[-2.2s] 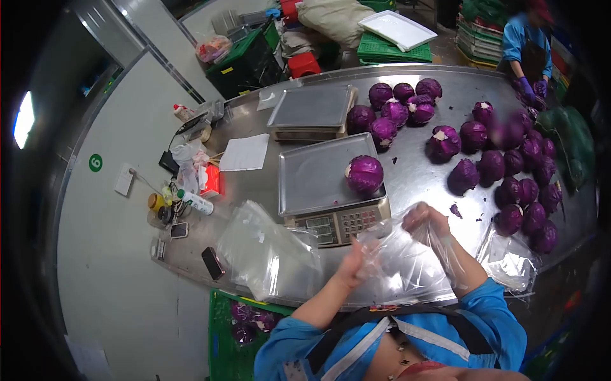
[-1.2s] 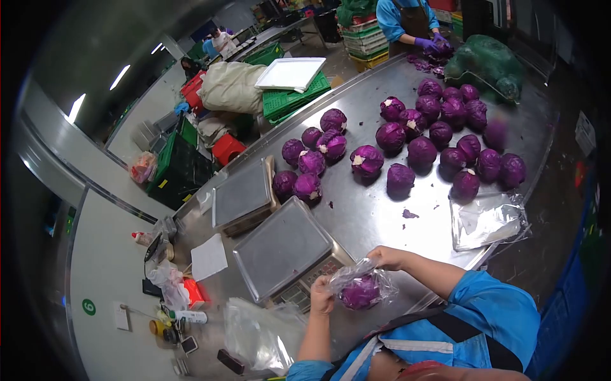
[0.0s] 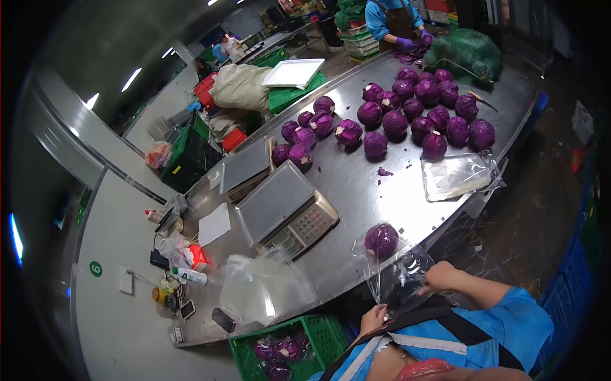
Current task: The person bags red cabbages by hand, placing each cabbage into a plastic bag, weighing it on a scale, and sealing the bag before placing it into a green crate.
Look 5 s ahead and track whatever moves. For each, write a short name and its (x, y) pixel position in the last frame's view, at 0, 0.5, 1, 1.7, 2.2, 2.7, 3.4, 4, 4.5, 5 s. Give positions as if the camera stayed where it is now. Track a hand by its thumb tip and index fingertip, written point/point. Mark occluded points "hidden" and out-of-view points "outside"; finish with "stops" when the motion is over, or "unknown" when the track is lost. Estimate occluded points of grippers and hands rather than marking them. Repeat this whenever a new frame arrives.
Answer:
red cabbage: (381, 240) (381, 240) (381, 240) (381, 240) (374, 240) (295, 373) (297, 367) stops
red cabbage: (394, 124) (394, 124) (394, 124) (394, 124) (394, 124) (394, 124) (394, 124) (393, 124) (395, 160) (396, 203)
clear plastic bag: (391, 264) (400, 267) (401, 268) (381, 238) (374, 237) (284, 375) (275, 355) hidden hidden hidden
clear plastic bag: hidden hidden hidden hidden hidden hidden (262, 280) (265, 276) (264, 277) (295, 251)
left hand: (385, 308)/(385, 307) (389, 310)/(396, 309) (386, 322)/(387, 316) (366, 250)/(356, 244) (357, 235)/(363, 233) (287, 371)/(286, 363) (280, 302)/(278, 302) (292, 278)/(291, 282) (288, 282)/(285, 284) (318, 249)/(320, 251)
right hand: (422, 293)/(431, 286) (396, 318)/(396, 311) (500, 304)/(496, 300) (410, 228)/(410, 243) (381, 241)/(369, 220) (319, 307)/(310, 296) (349, 241)/(347, 232) (386, 111)/(396, 103) (404, 156)/(409, 143) (365, 223)/(359, 205)

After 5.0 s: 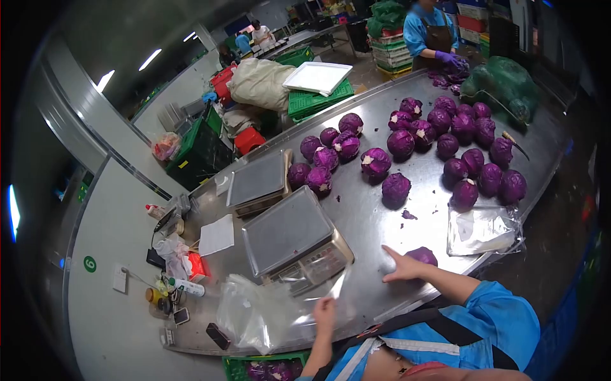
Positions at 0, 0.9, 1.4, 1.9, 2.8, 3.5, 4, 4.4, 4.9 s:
red cabbage: (420, 262) (384, 286) stops
clear plastic bag: (305, 300) (326, 286) (354, 312) (390, 310) (382, 287) (413, 322) (410, 337) (414, 329) (411, 326)
left hand: (330, 301)/(332, 302) (311, 276)/(319, 272) (323, 267)/(330, 270) (374, 292)/(372, 292) (363, 316)/(362, 312) (397, 340)/(397, 336) (394, 359)/(403, 356) (393, 353)/(395, 343) (385, 334)/(372, 318)
right hand: (385, 282)/(381, 260) (370, 324)/(367, 325) (383, 301)/(376, 304) (408, 299)/(406, 296) (426, 285)/(426, 281) (438, 361)/(439, 360) (403, 370)/(406, 367) outside/(451, 379) (457, 303)/(464, 273)

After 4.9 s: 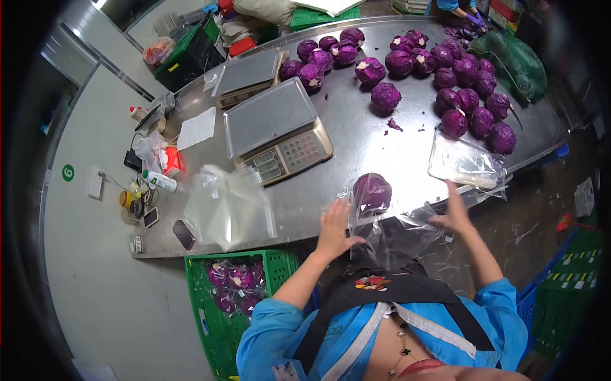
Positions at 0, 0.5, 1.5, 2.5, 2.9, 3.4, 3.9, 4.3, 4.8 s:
red cabbage: (371, 193) (380, 183) (231, 318) hidden hidden hidden hidden hidden hidden
red cabbage: (447, 101) (447, 101) (447, 101) (447, 101) (447, 99) (414, 108) (291, 103) (296, 101) (296, 101)
clear plastic bag: (387, 224) (381, 188) (237, 318) hidden hidden hidden hidden hidden hidden
clear plastic bag: hidden hidden hidden (233, 203) (230, 190) (231, 193) (240, 193) (275, 165) (300, 160)
left hand: (357, 228)/(345, 204) (379, 177)/(377, 164) (230, 320)/(230, 309) (264, 205)/(257, 206) (261, 204)/(255, 204) (260, 204)/(256, 206) (249, 191)/(249, 191) (260, 176)/(251, 174) (273, 147)/(282, 145)
right hand: (435, 217)/(446, 184) (402, 178)/(396, 189) (283, 276)/(273, 261) (400, 131)/(409, 120) (438, 95)/(450, 86) (411, 97)/(423, 96) (286, 114)/(282, 83) (312, 165)/(316, 163) (327, 157)/(330, 167)

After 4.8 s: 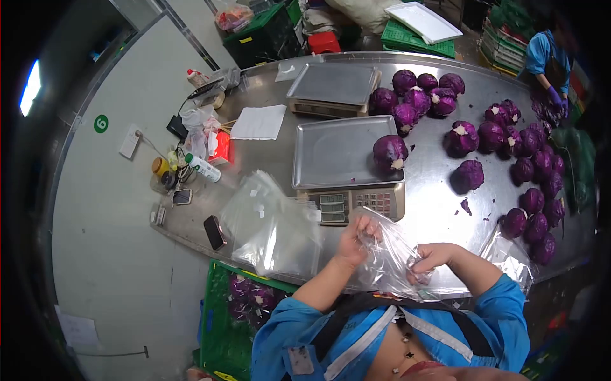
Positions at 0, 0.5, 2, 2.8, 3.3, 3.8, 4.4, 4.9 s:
red cabbage: (390, 153) (390, 153) (419, 252) (395, 276) stops
clear plastic bag: (390, 255) (391, 159) (423, 257) (395, 318) (394, 318) (398, 313) (390, 317) (393, 267)
left hand: (367, 234)/(377, 232) (368, 154)/(366, 153) (414, 276)/(412, 270) (368, 330)/(370, 327) (368, 335)/(372, 332) (367, 342)/(371, 342) (345, 345)/(346, 339) (364, 268)/(373, 269)
right hand: (416, 262)/(411, 267) (411, 151)/(415, 147) (456, 270)/(453, 265) (408, 354)/(412, 354) (371, 362)/(373, 360) (366, 360)/(369, 358) (467, 362)/(475, 354) (423, 265)/(426, 263)

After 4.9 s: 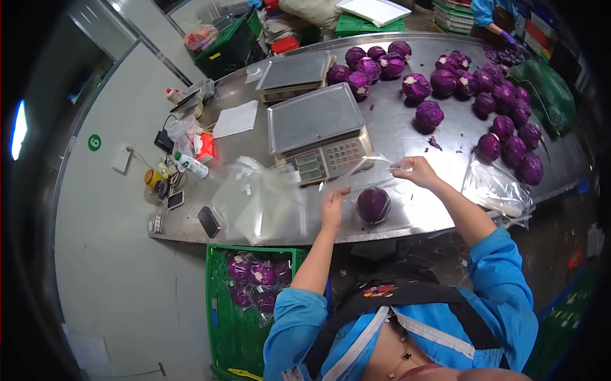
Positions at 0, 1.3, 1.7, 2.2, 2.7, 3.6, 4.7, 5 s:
red cabbage: (373, 205) (252, 300) (242, 320) hidden hidden (251, 326) stops
red cabbage: (488, 148) (488, 148) (488, 148) (488, 148) (477, 135) (339, 106) (346, 115) (359, 145)
clear plastic bag: (368, 190) (252, 303) (242, 320) hidden hidden (251, 326) stops
clear plastic bag: hidden hidden hidden (263, 198) (264, 199) (324, 185) (345, 116) (353, 132)
left hand: (339, 194)/(350, 198) (252, 300)/(252, 290) (240, 320)/(236, 324) (301, 201)/(295, 200) (280, 204)/(278, 208) (305, 180)/(297, 179) (328, 113)/(327, 115) (334, 116)/(335, 113)
right hand: (396, 183)/(399, 181) (291, 280)/(278, 257) (332, 249)/(334, 241) (423, 183)/(437, 171) (480, 126)/(484, 127) (357, 182)/(359, 178) (359, 97)/(364, 92) (370, 111)/(366, 110)

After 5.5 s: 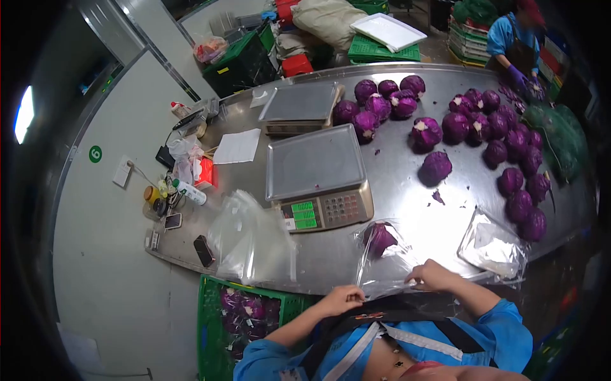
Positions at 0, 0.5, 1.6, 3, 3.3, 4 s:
red cabbage: (380, 239) (378, 271) (378, 271) (353, 286) (248, 344) hidden
clear plastic bag: (384, 259) (383, 303) (378, 310) (355, 292) (246, 346) hidden
left hand: (360, 305)/(361, 300) (362, 335)/(363, 329) (340, 346)/(344, 344) (323, 294)/(333, 274) (228, 351)/(235, 340) (266, 282)/(263, 272)
right hand: (415, 290)/(410, 283) (400, 346)/(403, 346) outside (358, 289)/(353, 288) (312, 336)/(311, 333) (433, 312)/(438, 302)

